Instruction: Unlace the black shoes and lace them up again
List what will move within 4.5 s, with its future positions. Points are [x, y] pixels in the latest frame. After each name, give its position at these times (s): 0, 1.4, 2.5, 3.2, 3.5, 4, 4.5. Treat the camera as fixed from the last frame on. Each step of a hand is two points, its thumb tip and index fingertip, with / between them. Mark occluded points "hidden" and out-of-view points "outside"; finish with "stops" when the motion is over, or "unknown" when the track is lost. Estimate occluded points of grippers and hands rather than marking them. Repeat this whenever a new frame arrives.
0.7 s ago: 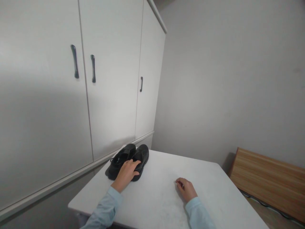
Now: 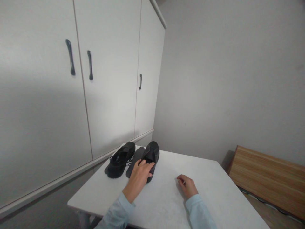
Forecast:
black leather shoe: [151, 159] [164, 170] [165, 191] [165, 191] [165, 191] [165, 191] hidden
dark grey insole: [135, 160] [135, 160] [141, 150] [155, 145] [175, 166] [175, 178] [163, 216]
left hand: [151, 172]/[155, 165] [175, 196]/[176, 179] [142, 154]/[142, 153] [155, 150]/[157, 146] [172, 172]/[175, 168] [177, 191]/[183, 178] [170, 178]/[179, 169]
right hand: [179, 179]/[176, 180] [177, 179]/[174, 176] [178, 179]/[175, 176] [181, 173]/[180, 169] [180, 171]/[179, 164] [180, 182]/[180, 173] [177, 200]/[175, 188]

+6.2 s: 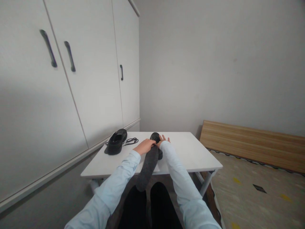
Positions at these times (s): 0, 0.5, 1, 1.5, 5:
left hand: [153, 145]/[156, 147] [153, 146]/[155, 148] [152, 146]/[156, 148] [152, 144]/[155, 146] [167, 142]/[166, 140]
right hand: [154, 144]/[155, 141] [154, 145]/[153, 142] [155, 143]/[155, 140] [155, 141]/[153, 140] [162, 141]/[158, 135]

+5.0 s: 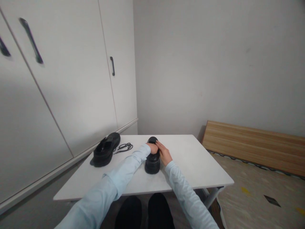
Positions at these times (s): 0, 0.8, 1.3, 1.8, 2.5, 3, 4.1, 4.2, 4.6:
left hand: [165, 152]/[165, 149] [155, 169]/[152, 163] [156, 159]/[158, 155] [125, 143]/[128, 144] [121, 148]/[122, 147] [134, 131]/[133, 129] [147, 144]/[149, 144] stops
right hand: [160, 151]/[154, 142] [159, 149]/[155, 146] [155, 145]/[153, 142] [156, 144]/[153, 143] [158, 146]/[152, 146] [157, 148]/[154, 151] [154, 147]/[151, 144] [154, 147]/[151, 144] [155, 145]/[151, 142]

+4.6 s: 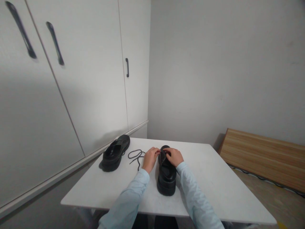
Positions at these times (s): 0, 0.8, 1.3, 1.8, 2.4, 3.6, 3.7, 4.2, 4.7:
black shoelace: [137, 156] [138, 156] [139, 155] [139, 156] [139, 156] [140, 156] [140, 156] [139, 156] [147, 156]
left hand: [159, 153]/[161, 153] [161, 151]/[164, 148] [161, 148]/[165, 149] [168, 148]/[169, 150] [171, 153]/[172, 154] [173, 153]/[172, 153] [173, 153]/[172, 153] [173, 154]/[173, 151] [136, 158]/[135, 156]
right hand: [167, 154]/[162, 150] [165, 151]/[164, 151] [168, 148]/[167, 149] [169, 149]/[170, 147] [177, 153]/[175, 149] [173, 153]/[176, 157] [173, 153]/[176, 158] [176, 151]/[179, 155] [184, 142]/[183, 146]

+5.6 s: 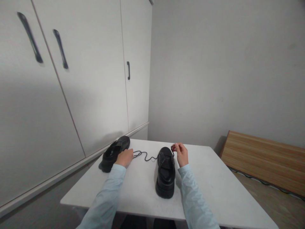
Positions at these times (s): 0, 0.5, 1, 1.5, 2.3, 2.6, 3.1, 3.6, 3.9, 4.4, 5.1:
black shoelace: [145, 156] [154, 158] [146, 155] [145, 154] [144, 152] [161, 145] [162, 134] [163, 126] [166, 124] [154, 135] [152, 151]
left hand: [132, 157]/[132, 157] [160, 144]/[159, 144] [168, 150]/[166, 146] [170, 152]/[168, 149] [167, 146]/[167, 145] [164, 138]/[164, 139] [162, 120]/[162, 120] [166, 103]/[164, 100] [171, 99]/[171, 98] [157, 115]/[158, 114] [154, 137]/[155, 137]
right hand: [176, 144]/[173, 147] [172, 145]/[171, 149] [171, 146]/[170, 151] [171, 146]/[170, 151] [163, 160]/[164, 145] [163, 160]/[166, 145] [163, 160]/[167, 147] [162, 160]/[166, 148] [162, 160]/[167, 148] [164, 158]/[166, 147] [163, 159]/[164, 154]

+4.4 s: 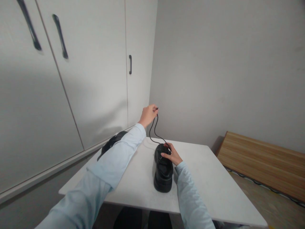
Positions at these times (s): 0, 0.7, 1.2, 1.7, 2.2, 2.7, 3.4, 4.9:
black shoelace: [154, 131] [151, 147] [146, 161] [148, 161] [152, 157] [152, 158] [153, 146] [175, 151]
left hand: [158, 111]/[159, 111] [154, 134]/[154, 134] [157, 148]/[159, 148] [155, 152]/[157, 152] [158, 151]/[158, 152] [157, 154]/[158, 152] [150, 140]/[152, 140] [167, 161]/[168, 156]
right hand: [162, 155]/[165, 144] [162, 155]/[163, 150] [164, 153]/[162, 152] [164, 156]/[161, 152] [162, 154]/[160, 152] [162, 153]/[161, 154] [167, 147]/[168, 149] [210, 146]/[209, 149]

